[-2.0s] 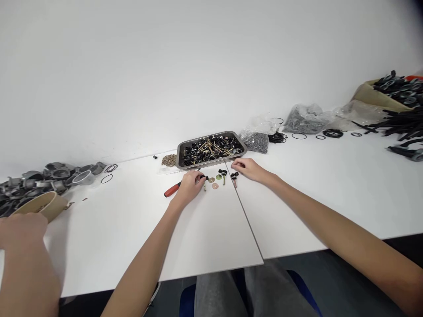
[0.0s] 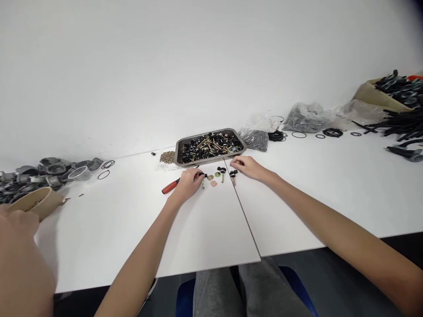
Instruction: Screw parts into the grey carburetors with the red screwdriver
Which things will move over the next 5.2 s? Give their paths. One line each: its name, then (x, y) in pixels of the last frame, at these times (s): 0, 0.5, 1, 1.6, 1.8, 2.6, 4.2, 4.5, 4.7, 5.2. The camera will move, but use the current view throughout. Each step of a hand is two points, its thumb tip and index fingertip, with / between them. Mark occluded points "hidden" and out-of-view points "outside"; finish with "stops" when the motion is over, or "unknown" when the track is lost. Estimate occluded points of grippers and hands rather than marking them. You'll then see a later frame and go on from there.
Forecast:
grey carburetor: hidden hidden hidden hidden hidden (96, 176) (96, 176) (96, 176) (107, 173) hidden
left hand: (203, 174)/(204, 177) (204, 175)/(205, 177) (203, 174)/(205, 176) (203, 175)/(205, 177) (203, 175)/(205, 176) (203, 174)/(205, 176) (129, 145)/(129, 144) unknown

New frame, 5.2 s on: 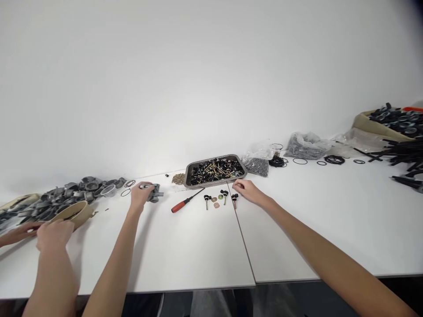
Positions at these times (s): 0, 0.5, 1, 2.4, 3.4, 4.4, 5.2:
grey carburetor: (154, 193) (214, 232) (220, 237) (219, 235) (218, 235) (220, 236) (222, 235)
brass shaft with black lever: (207, 200) (207, 200) (207, 200) (198, 230) (209, 237) stops
left hand: (155, 187)/(152, 186) (216, 219)/(218, 204) (191, 184)/(193, 185) (197, 229)/(193, 234) (207, 240)/(206, 238) (206, 238)/(207, 238) (192, 200)/(191, 201)
right hand: (232, 187)/(233, 191) (217, 236)/(216, 220) (219, 247)/(220, 230) (208, 210)/(206, 225) (207, 209)/(205, 224) (207, 209)/(204, 224) (220, 194)/(220, 202)

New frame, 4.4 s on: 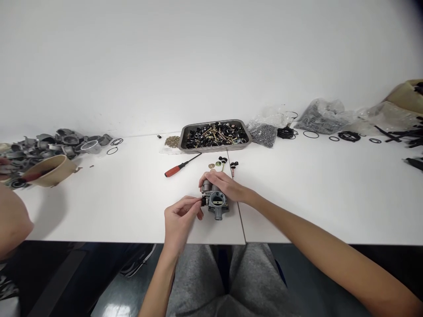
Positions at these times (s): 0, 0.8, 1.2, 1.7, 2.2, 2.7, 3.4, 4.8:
red-handled screwdriver: (178, 168) (183, 164) (150, 150) (153, 156) (151, 154) (155, 154) stops
copper-coloured valve disc: (212, 172) (212, 172) (212, 171) (212, 172) (212, 172) (214, 172) hidden (214, 183)
left hand: (201, 202)/(202, 202) (187, 163)/(186, 164) (154, 149)/(154, 149) (156, 157)/(156, 157) (155, 154)/(154, 155) stops
right hand: (205, 173)/(200, 188) (220, 160)/(219, 168) (213, 172)/(209, 170) (214, 173)/(211, 173) (213, 174)/(210, 174) (213, 175)/(211, 176) (216, 175)/(213, 179) (212, 180)/(213, 178)

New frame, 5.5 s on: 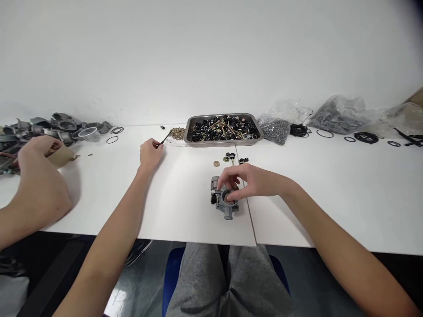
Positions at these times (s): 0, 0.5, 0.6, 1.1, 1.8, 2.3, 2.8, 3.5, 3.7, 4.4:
red-handled screwdriver: (157, 145) (156, 144) (154, 144) (150, 145) (150, 143) (181, 146) (206, 165) stops
left hand: (162, 146)/(160, 146) (161, 144)/(159, 145) (159, 143)/(157, 143) (154, 147)/(152, 147) (155, 144)/(153, 145) (188, 147)/(186, 146) (211, 166)/(209, 166) (210, 166)/(208, 165) (211, 167)/(208, 167) (205, 165)/(207, 156)
right hand: (228, 200)/(220, 191) (223, 172)/(221, 174) (223, 168)/(221, 171) (223, 167)/(221, 170) (224, 167)/(222, 170) (228, 159)/(227, 159) (229, 160)/(230, 156) (235, 154)/(234, 156) (238, 155)/(235, 158) (242, 158)/(239, 163)

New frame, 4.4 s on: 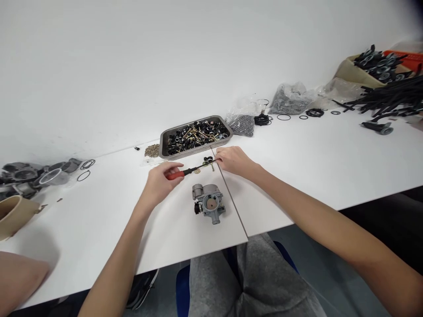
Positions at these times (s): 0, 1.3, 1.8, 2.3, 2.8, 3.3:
red-handled screwdriver: (181, 174) (138, 136) (179, 159) (187, 166) (183, 162) (183, 161)
left hand: (183, 176)/(183, 167) (141, 118)/(139, 121) (185, 140)/(184, 143) (196, 149)/(191, 150) (192, 144)/(187, 148) (189, 144)/(185, 146)
right hand: (218, 159)/(217, 164) (219, 217)/(190, 195) (209, 217)/(194, 212) (208, 217)/(193, 211) (211, 220)/(192, 208) (211, 200)/(207, 197)

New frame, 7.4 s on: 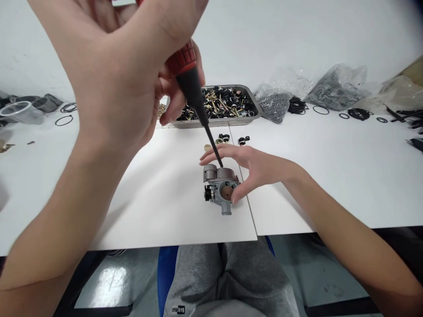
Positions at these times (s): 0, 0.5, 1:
right hand: (234, 205)/(202, 165) (224, 215)/(203, 197) (224, 214)/(203, 197)

